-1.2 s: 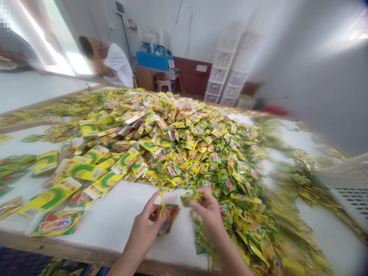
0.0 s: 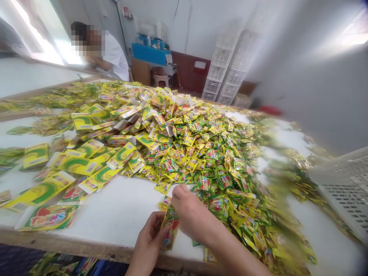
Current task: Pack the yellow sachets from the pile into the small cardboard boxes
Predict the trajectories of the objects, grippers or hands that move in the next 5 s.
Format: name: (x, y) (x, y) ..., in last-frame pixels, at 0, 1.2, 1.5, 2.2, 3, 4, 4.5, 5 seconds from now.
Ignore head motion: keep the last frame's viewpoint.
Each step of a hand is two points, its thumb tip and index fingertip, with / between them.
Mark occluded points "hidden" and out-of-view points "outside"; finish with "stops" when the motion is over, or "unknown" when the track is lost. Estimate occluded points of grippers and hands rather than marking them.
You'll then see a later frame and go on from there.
small yellow-green cardboard box: (169, 231) (176, 236) (177, 237) (176, 237) (174, 236) (159, 227) hidden hidden
bunch of yellow-green sachets: (172, 212) (175, 218) (176, 220) hidden hidden hidden hidden hidden
small yellow-green cardboard box: (47, 218) (47, 218) (47, 218) (47, 218) (47, 218) (47, 218) (47, 218) (109, 215)
bunch of yellow-green sachets: hidden hidden hidden hidden hidden (202, 193) (168, 204) (173, 217)
left hand: (171, 223)/(170, 217) (178, 227)/(176, 220) (180, 227)/(177, 219) (182, 226)/(181, 217) (171, 218)/(173, 213) (152, 221)/(154, 211) unknown
right hand: (182, 210)/(175, 213) (177, 215)/(175, 214) (178, 216)/(175, 218) (178, 224)/(180, 235) (180, 218)/(175, 217) (202, 191)/(198, 188) (169, 205)/(167, 202) (181, 212)/(174, 212)

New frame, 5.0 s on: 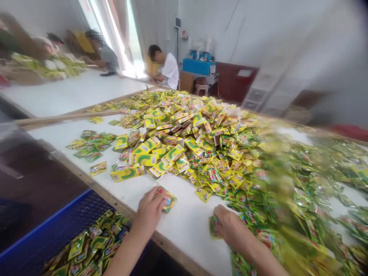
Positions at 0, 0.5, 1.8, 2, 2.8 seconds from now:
small yellow-green cardboard box: (167, 200) (187, 206) (229, 252) (233, 254) (232, 254)
bunch of yellow-green sachets: (216, 226) (220, 217) (227, 226) (224, 228) hidden
left hand: (164, 197)/(166, 188) (181, 202)/(178, 201) (227, 231)/(225, 222) (232, 237)/(228, 223) (224, 234)/(228, 234)
right hand: (225, 225)/(217, 221) (221, 220)/(221, 217) (229, 226)/(226, 225) (233, 236)/(228, 231) (235, 237)/(234, 237)

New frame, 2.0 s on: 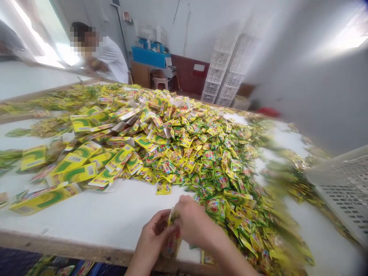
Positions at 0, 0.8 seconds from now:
left hand: (177, 224)/(177, 212) (169, 225)/(175, 223)

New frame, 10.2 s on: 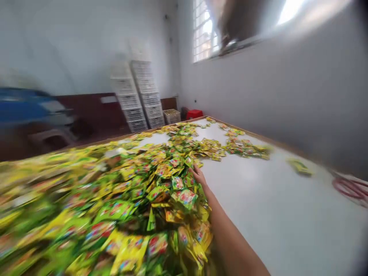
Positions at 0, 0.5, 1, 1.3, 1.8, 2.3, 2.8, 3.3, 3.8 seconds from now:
pile of yellow-green sachets: (152, 203) outside outside outside outside stops
right hand: (190, 165)/(187, 163) outside/(12, 241) unknown

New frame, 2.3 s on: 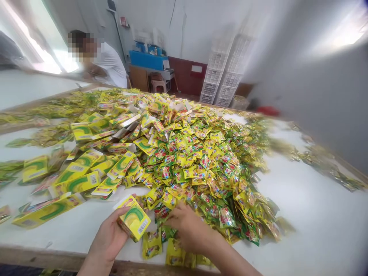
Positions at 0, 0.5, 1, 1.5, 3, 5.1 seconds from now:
small yellow-green cardboard box: (133, 218) (124, 220) (135, 215) hidden (150, 245) hidden
bunch of yellow-green sachets: hidden (185, 207) (145, 251) (162, 210) hidden hidden
left hand: (133, 208)/(135, 198) (127, 207)/(127, 197) (135, 217)/(125, 208) (162, 212)/(161, 205) (141, 230)/(146, 224) (101, 191)/(101, 188)
right hand: (179, 235)/(165, 228) (180, 210)/(177, 208) (149, 258)/(146, 243) (165, 203)/(162, 200) (144, 232)/(147, 227) (178, 232)/(172, 223)

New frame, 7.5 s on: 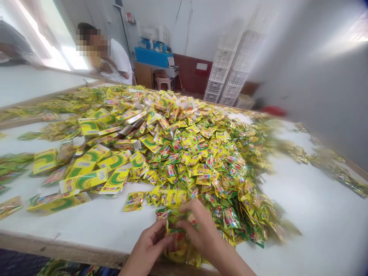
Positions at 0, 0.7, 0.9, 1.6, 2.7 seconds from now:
small yellow-green cardboard box: (175, 241) (173, 240) (174, 240) (172, 240) (161, 230)
bunch of yellow-green sachets: (179, 220) (174, 230) (174, 227) hidden hidden
left hand: (175, 235)/(181, 221) (171, 243)/(175, 221) (172, 242)/(176, 221) (175, 241)/(177, 220) (158, 227)/(159, 213)
right hand: (182, 222)/(180, 215) (168, 244)/(167, 228) (171, 237)/(172, 227) (174, 236)/(170, 237) (167, 221)/(161, 217)

